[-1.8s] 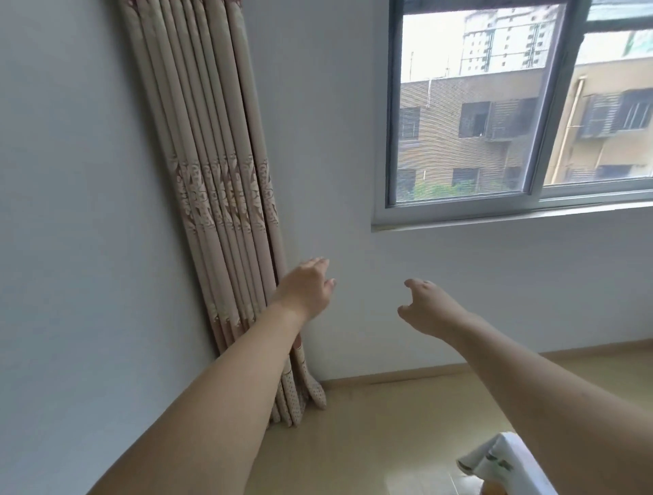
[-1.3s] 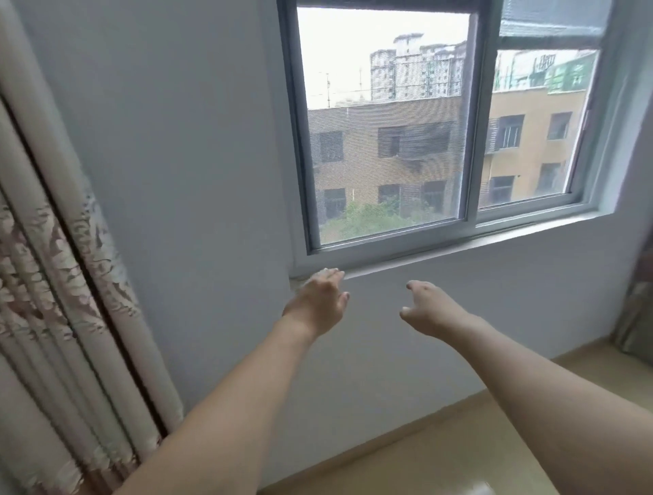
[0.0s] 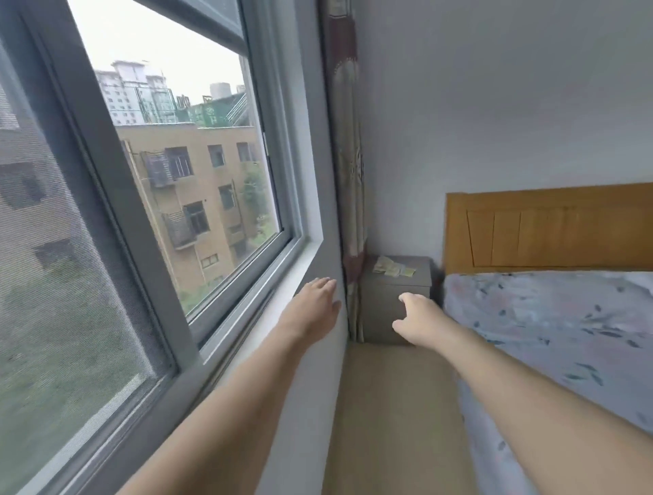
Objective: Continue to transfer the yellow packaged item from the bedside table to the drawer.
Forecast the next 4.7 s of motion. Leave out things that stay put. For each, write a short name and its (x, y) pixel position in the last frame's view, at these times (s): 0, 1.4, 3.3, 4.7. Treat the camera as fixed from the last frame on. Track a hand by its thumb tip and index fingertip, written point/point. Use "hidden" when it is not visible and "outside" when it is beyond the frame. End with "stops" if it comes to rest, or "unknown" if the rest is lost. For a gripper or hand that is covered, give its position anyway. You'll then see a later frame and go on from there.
yellow packet with white border: hidden (386, 218) (379, 264) (483, 203)
yellow packet with white border: hidden (393, 218) (397, 268) (485, 204)
left hand: (336, 300)/(330, 290) (381, 205)/(378, 203) (379, 260)/(378, 259) (471, 196)/(473, 197)
right hand: (400, 319)/(401, 301) (404, 209)/(406, 208) (399, 264)/(403, 263) (492, 202)/(493, 202)

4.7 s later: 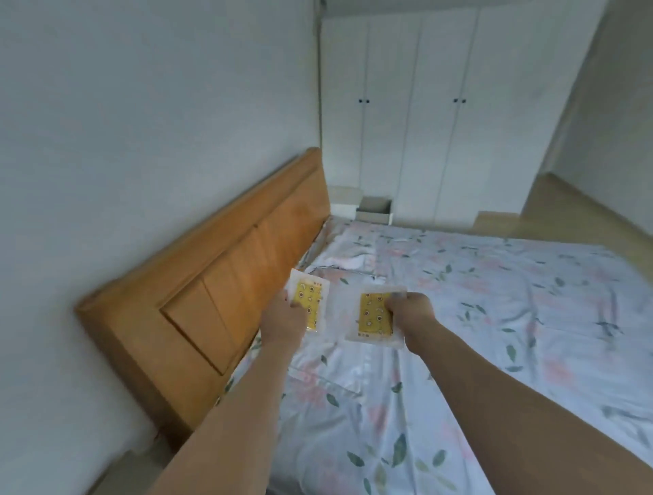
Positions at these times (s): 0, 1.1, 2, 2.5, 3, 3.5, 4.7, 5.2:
yellow packet with white border: (307, 302) hidden hidden hidden outside outside outside outside
yellow packet with white border: (375, 314) hidden hidden hidden outside outside outside outside

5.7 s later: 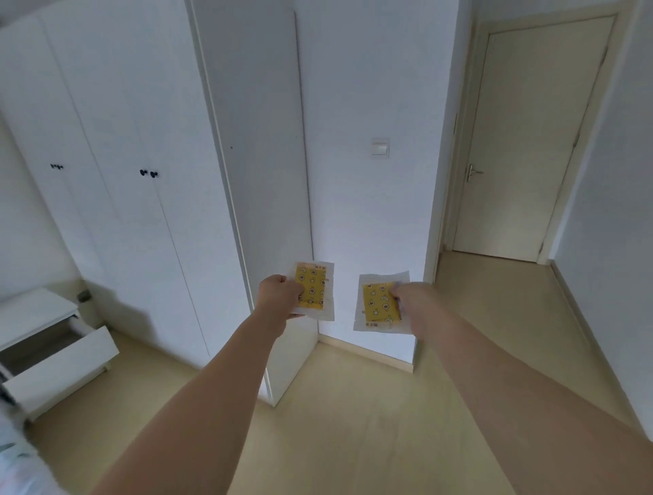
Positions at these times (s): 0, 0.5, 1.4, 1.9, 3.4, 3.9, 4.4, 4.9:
yellow packet with white border: (312, 289) (241, 238) (56, 237) (14, 234) (33, 356) stops
yellow packet with white border: (382, 303) (279, 233) (104, 220) (54, 219) (47, 350) (46, 354) (43, 349) (43, 349)
left hand: (298, 291)/(301, 282) (233, 249)/(235, 242) (42, 254)/(38, 253) (5, 252)/outside (25, 370)/(27, 370) (24, 375)/(29, 372) (24, 371)/(23, 373) outside
right hand: (391, 292)/(385, 293) (287, 239)/(283, 239) (105, 229)/(105, 233) (62, 229)/(61, 233) (57, 352)/(57, 355) (57, 357)/(56, 359) (54, 351)/(51, 351) outside

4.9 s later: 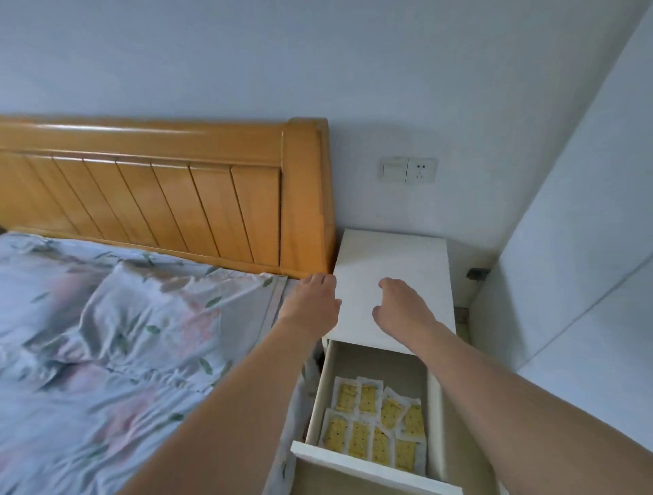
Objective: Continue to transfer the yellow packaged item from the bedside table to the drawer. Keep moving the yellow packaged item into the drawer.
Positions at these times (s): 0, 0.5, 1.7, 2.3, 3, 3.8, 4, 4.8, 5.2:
left hand: (341, 293)/(333, 275) (176, 224)/(163, 182) unknown
right hand: (379, 304)/(380, 284) (287, 241)/(282, 233) unknown

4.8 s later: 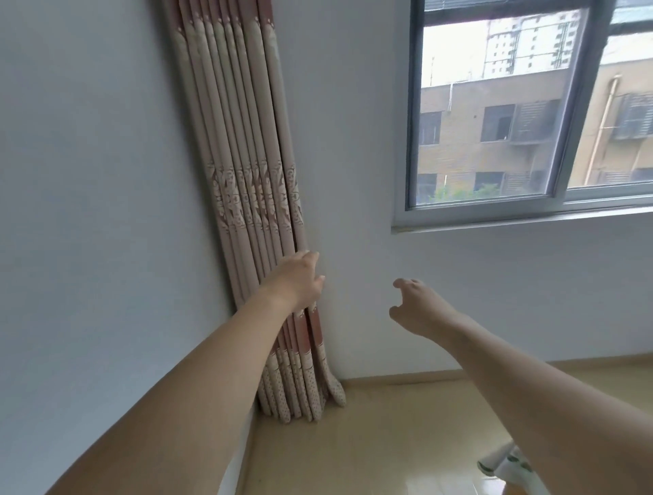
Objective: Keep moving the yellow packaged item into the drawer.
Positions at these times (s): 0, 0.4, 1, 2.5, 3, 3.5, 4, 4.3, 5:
left hand: (322, 272)/(314, 251) (397, 229)/(393, 214) (481, 195)/(484, 185) outside outside outside outside outside outside
right hand: (397, 305)/(395, 279) (431, 244)/(435, 232) (508, 209)/(515, 203) outside outside outside outside outside outside

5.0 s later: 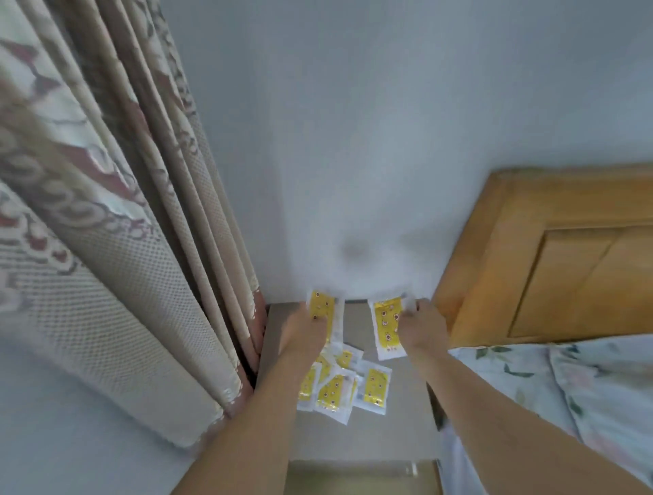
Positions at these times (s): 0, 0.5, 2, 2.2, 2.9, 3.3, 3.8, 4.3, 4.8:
yellow packet with white border: (323, 315) outside hidden hidden hidden hidden hidden hidden hidden
yellow packet with white border: (389, 325) outside hidden hidden hidden hidden hidden hidden hidden
left hand: (319, 319)/(317, 319) outside unknown
right hand: (410, 310)/(406, 315) outside unknown

